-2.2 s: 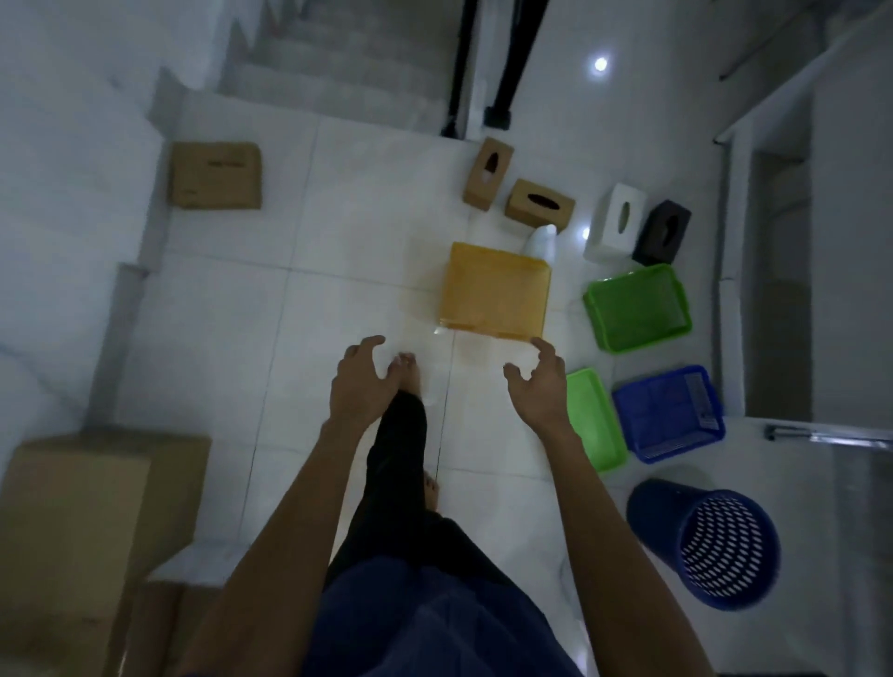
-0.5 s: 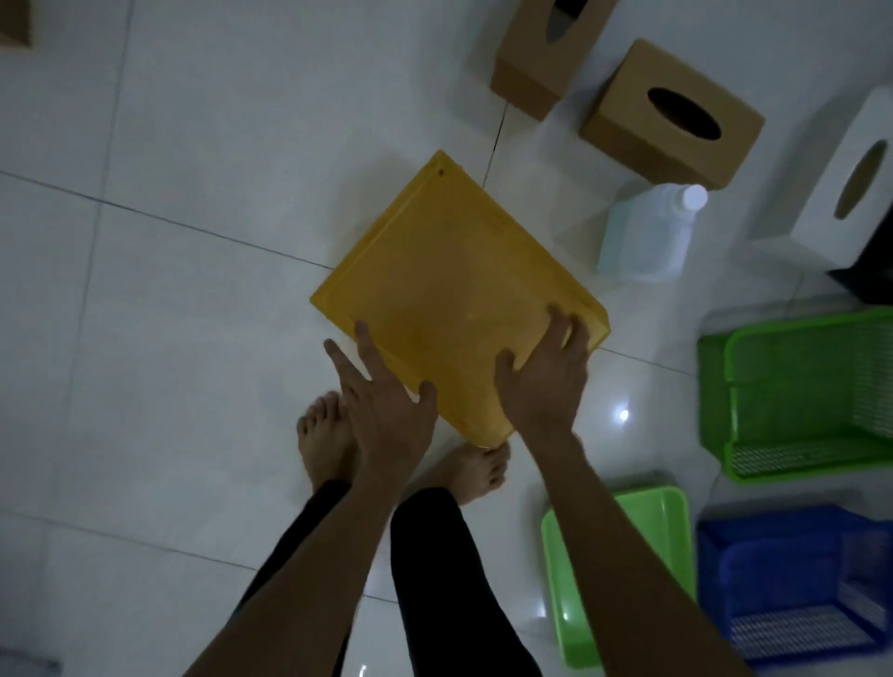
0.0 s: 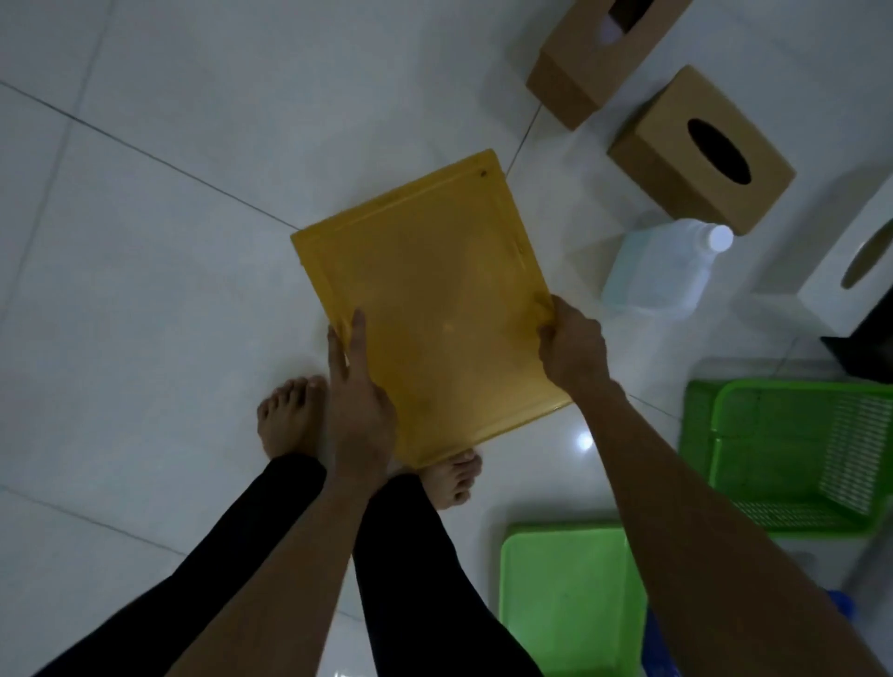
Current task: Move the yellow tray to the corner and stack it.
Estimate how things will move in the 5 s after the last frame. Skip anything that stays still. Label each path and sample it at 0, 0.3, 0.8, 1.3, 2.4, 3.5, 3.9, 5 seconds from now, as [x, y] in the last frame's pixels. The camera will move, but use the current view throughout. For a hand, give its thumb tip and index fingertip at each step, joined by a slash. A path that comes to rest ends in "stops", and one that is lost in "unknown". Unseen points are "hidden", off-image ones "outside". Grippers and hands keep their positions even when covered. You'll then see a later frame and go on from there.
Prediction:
yellow plastic tray: [433, 307] [392, 311] [113, 328] hidden outside outside outside outside
left hand: [374, 391]/[365, 315] [314, 381]/[299, 366] outside unknown
right hand: [550, 321]/[547, 292] [495, 338]/[500, 316] [326, 519]/[329, 335] unknown

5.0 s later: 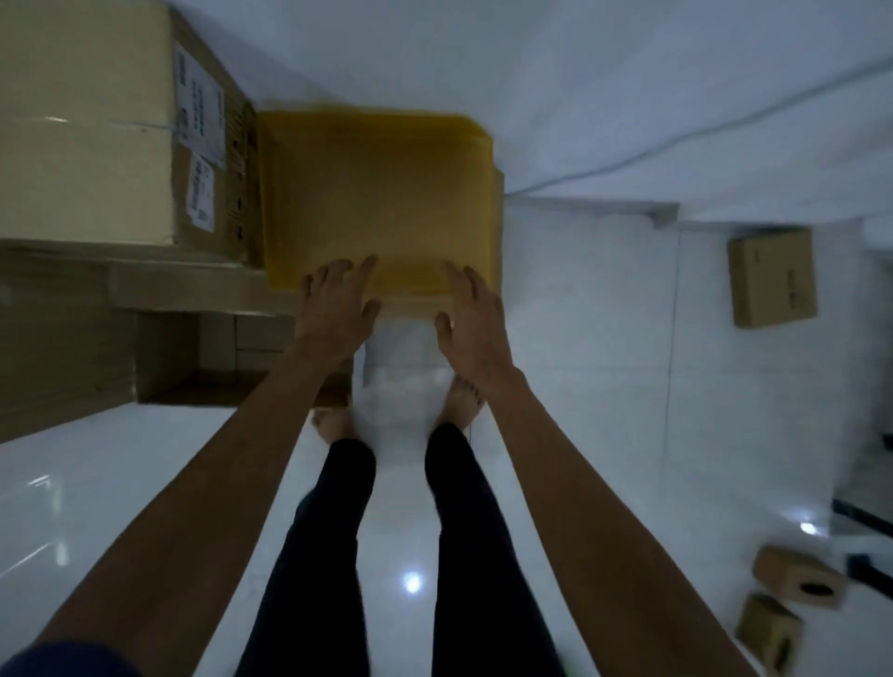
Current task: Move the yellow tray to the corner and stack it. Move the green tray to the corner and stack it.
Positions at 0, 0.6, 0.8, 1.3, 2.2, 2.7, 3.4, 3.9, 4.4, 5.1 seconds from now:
yellow plastic tray: [377, 207] [396, 197] stops
light green solid tray: hidden outside outside outside outside outside outside outside outside [567, 378]
left hand: [377, 299]/[369, 257] [538, 657]/[536, 578] outside outside outside outside outside outside outside [454, 510]/[363, 454]
right hand: [443, 313]/[447, 264] outside outside outside outside outside outside outside outside [806, 407]/[835, 344]

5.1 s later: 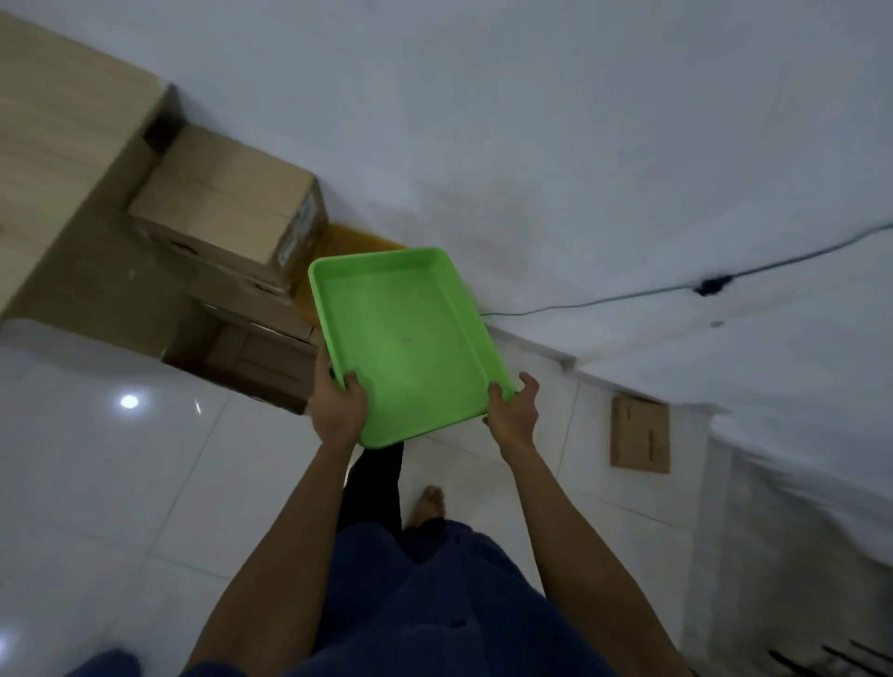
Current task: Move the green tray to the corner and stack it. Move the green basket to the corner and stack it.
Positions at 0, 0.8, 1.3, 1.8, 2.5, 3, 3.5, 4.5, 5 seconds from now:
light green solid tray: [407, 342] [378, 279] [371, 277] stops
left hand: [347, 374]/[323, 342] [345, 309]/[330, 315] [353, 305]/[337, 314] [366, 284]/[354, 269] [469, 474]/[484, 458] outside outside outside outside
right hand: [496, 385]/[521, 373] [435, 308]/[450, 287] [419, 301]/[445, 295] [448, 316]/[464, 304] [491, 627]/[507, 623] outside outside outside outside

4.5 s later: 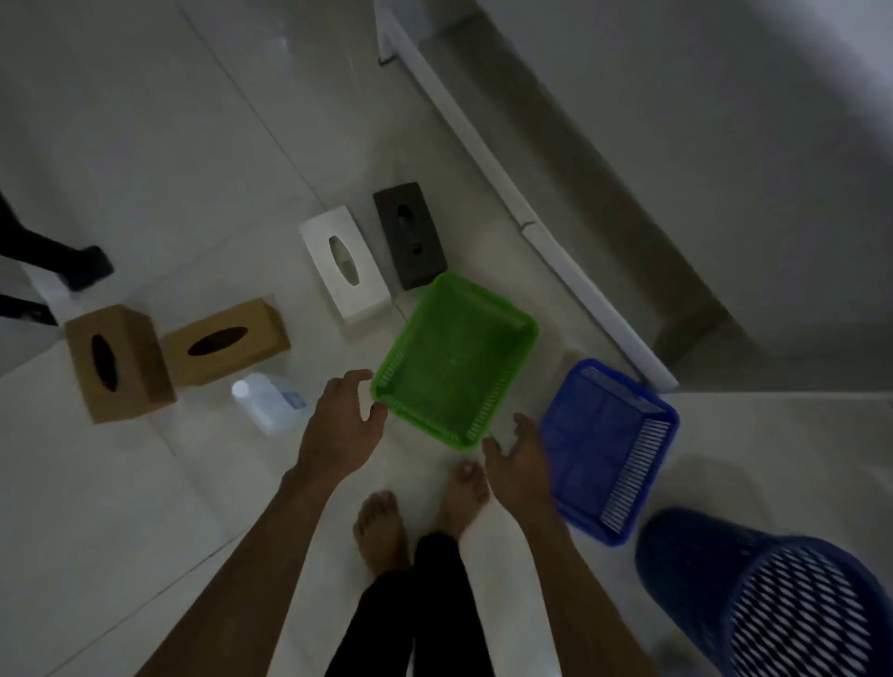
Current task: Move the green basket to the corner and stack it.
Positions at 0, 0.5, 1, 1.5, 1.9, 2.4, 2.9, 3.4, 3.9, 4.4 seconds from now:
green mesh basket: [455, 360] [456, 360] [392, 381] hidden hidden hidden hidden hidden hidden hidden
left hand: [381, 405]/[371, 375] [397, 374]/[389, 367] [174, 562]/[146, 533] unknown
right hand: [486, 441]/[515, 417] [490, 411]/[512, 392] [624, 516]/[656, 388] unknown

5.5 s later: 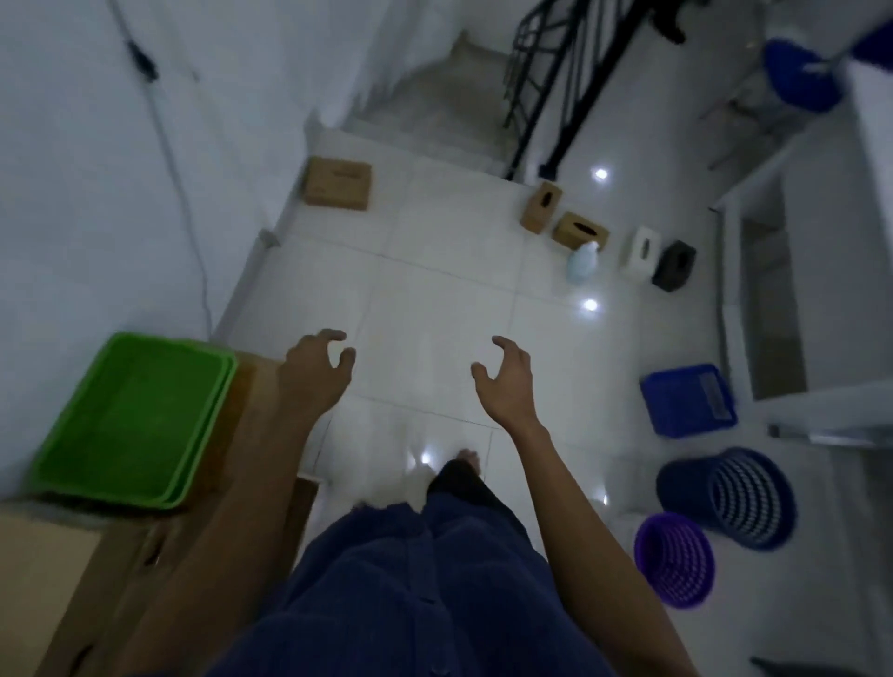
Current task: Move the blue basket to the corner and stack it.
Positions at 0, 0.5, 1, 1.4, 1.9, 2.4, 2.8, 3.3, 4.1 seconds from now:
blue rectangular mesh basket: [688, 401] [688, 401] [688, 401] [688, 401] [692, 399] [707, 362] [764, 267] [695, 187] [373, 251]
left hand: [350, 352]/[342, 340] [657, 318]/[650, 307] [767, 299]/[759, 294] [732, 322]/[724, 314] [669, 373]/[663, 360] [674, 341]/[675, 340] [732, 265]/[726, 259] [676, 219]/[660, 207] [384, 331]/[351, 331]
right hand: [477, 365]/[495, 340] [746, 393]/[761, 387] [830, 377]/[840, 382] [756, 370]/[766, 380] [683, 419]/[698, 441] [704, 397]/[718, 402] [814, 311]/[825, 302] [768, 211]/[764, 189] [447, 267]/[466, 251]

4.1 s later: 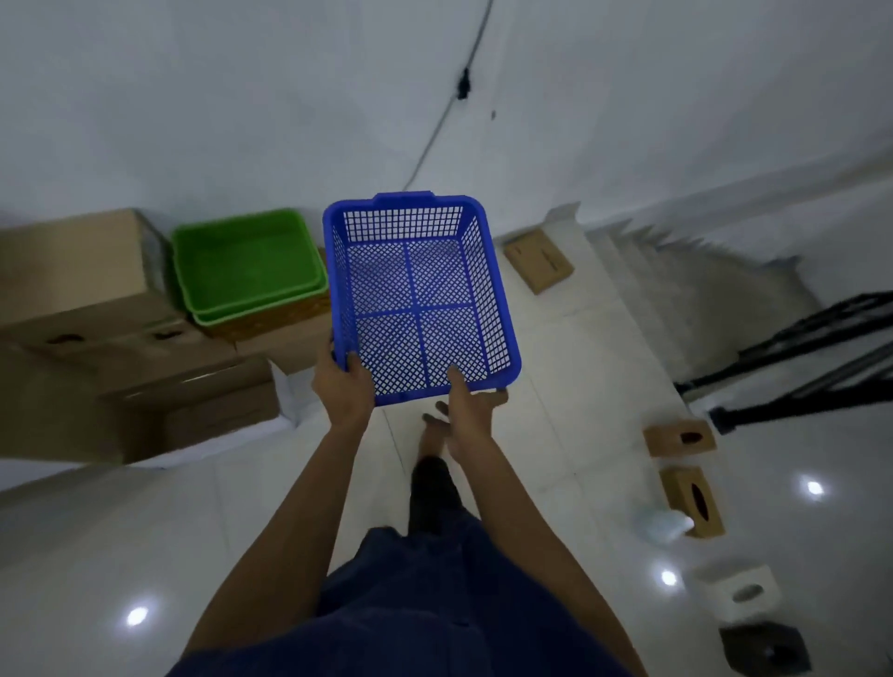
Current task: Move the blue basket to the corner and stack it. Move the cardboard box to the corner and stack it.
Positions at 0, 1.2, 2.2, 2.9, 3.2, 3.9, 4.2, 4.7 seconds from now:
blue rectangular mesh basket: [419, 300] [246, 244] [234, 237] [307, 243] stops
left hand: [350, 354]/[335, 329] [221, 274]/[204, 285] [255, 241]/[258, 249] [516, 173]/[506, 177] [562, 151]/[552, 155] [595, 195]/[579, 203] [558, 251]/[541, 255] [545, 269]/[528, 273]
right hand: [445, 364]/[488, 374] [283, 268]/[303, 267] [305, 239]/[331, 233] [588, 191]/[601, 193] [623, 168]/[632, 172] [642, 193]/[642, 192] [582, 244]/[583, 240] [564, 260]/[564, 257]

